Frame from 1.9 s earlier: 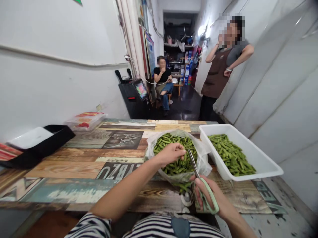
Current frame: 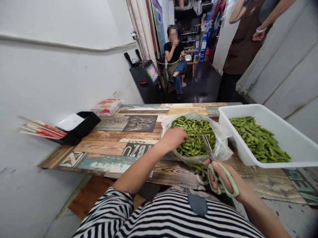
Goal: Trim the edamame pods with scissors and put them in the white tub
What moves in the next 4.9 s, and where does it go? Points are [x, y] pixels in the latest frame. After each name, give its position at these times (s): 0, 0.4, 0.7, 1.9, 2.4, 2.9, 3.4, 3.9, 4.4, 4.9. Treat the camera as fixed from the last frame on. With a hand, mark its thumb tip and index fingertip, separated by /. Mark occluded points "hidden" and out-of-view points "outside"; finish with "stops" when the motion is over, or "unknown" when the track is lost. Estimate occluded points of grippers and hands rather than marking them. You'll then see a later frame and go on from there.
left hand: [184, 141]/[188, 140] [198, 142]/[201, 142] [201, 145]/[201, 147] [206, 140]/[199, 141] [243, 118]/[245, 109] [187, 141]/[188, 141] [202, 145]/[199, 144] [201, 137]/[195, 135] [204, 141]/[197, 141] [184, 134]/[184, 132]

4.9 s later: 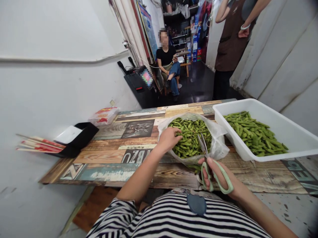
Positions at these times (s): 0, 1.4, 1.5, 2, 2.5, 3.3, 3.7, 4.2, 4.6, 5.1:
green edamame pod: hidden [196, 139] [196, 139] [174, 138] hidden hidden hidden hidden hidden hidden
green edamame pod: hidden hidden hidden hidden [183, 137] [191, 137] [195, 141] hidden hidden hidden
left hand: [180, 135]/[181, 133] [194, 138]/[189, 138] [195, 140]/[189, 140] [177, 136]/[180, 128] [186, 140]/[186, 139] [195, 132]/[192, 137] [198, 138]/[194, 141] [187, 133]/[185, 134] [185, 144]/[185, 145] [194, 143]/[194, 150]
right hand: [206, 157]/[200, 162] [206, 159]/[205, 174] [206, 158]/[205, 176] [205, 158]/[201, 162] [204, 161]/[200, 166] [207, 159]/[200, 165] [205, 159]/[202, 172] [203, 157]/[201, 164] [205, 159]/[201, 164] [205, 162]/[204, 170]

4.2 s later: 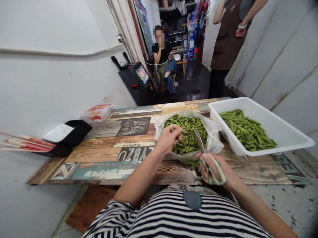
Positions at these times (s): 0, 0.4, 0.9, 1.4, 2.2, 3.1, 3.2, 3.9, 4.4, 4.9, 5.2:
left hand: [184, 129]/[182, 131] [182, 141]/[182, 142] [190, 140]/[190, 146] [195, 139]/[190, 147] [194, 136]/[190, 138] [184, 147]/[184, 144] [184, 146]/[181, 143] [191, 138]/[189, 136] [192, 140]/[190, 138] [196, 140]/[190, 139] [210, 115]/[205, 113]
right hand: [199, 153]/[197, 160] [201, 154]/[197, 159] [201, 157]/[200, 166] [199, 159]/[200, 166] [197, 156]/[197, 167] [202, 155]/[197, 161] [203, 156]/[198, 162] [199, 159]/[196, 165] [196, 158]/[198, 165] [198, 156]/[199, 165] [197, 157]/[196, 167]

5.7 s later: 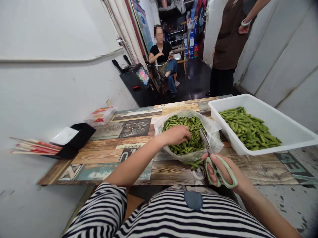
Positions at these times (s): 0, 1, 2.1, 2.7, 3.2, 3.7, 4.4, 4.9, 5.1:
scissors with pale green handles: [213, 161] [207, 165] [204, 162] [209, 164] [206, 164] [205, 165] [211, 162] [208, 164] [207, 164]
green edamame pod: hidden hidden hidden hidden hidden hidden [189, 141] [186, 135] [190, 138]
left hand: [187, 140]/[190, 141] [191, 139]/[191, 144] [187, 135]/[181, 137] [193, 146]/[191, 145] [194, 142]/[192, 143] [193, 133]/[188, 136] [191, 141]/[190, 141] [191, 137]/[191, 137] [191, 138]/[192, 139]
right hand: [208, 154]/[203, 158] [200, 159]/[199, 168] [196, 155]/[196, 164] [203, 157]/[200, 163] [198, 160]/[198, 167] [199, 159]/[196, 163] [205, 156]/[200, 158] [202, 160]/[199, 162] [200, 161]/[198, 164]

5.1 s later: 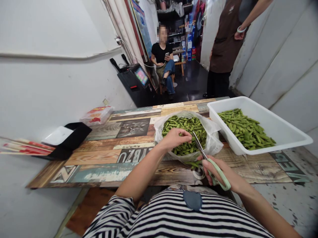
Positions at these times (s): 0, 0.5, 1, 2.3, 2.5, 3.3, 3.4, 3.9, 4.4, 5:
scissors with pale green handles: [208, 163] [207, 164] [208, 162] [215, 165] [212, 166] [211, 165] [211, 165] [210, 164] [210, 164] [208, 161]
left hand: [192, 138]/[192, 139] [199, 135]/[195, 134] [195, 139]/[195, 145] [188, 142]/[187, 134] [187, 143]/[185, 138] [195, 140]/[192, 143] [197, 142]/[194, 142] [195, 129]/[194, 128] [180, 129]/[181, 128] [193, 139]/[192, 143]

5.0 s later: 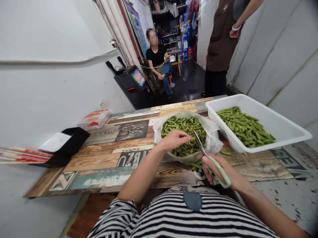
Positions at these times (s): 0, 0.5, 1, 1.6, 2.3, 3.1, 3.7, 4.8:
scissors with pale green handles: [208, 161] [208, 162] [208, 162] [210, 162] [210, 162] [207, 164] [210, 166] [213, 166]
left hand: [192, 140]/[191, 144] [191, 134]/[189, 134] [195, 142]/[194, 142] [180, 130]/[181, 128] [194, 141]/[193, 140] [193, 145]/[191, 146] [192, 141]/[190, 141] [219, 111]/[218, 102]
right hand: [200, 157]/[199, 164] [202, 157]/[197, 159] [201, 160]/[199, 163] [204, 157]/[199, 160] [204, 159]/[199, 160] [200, 163]/[204, 171] [204, 160]/[203, 170] [207, 159]/[204, 166]

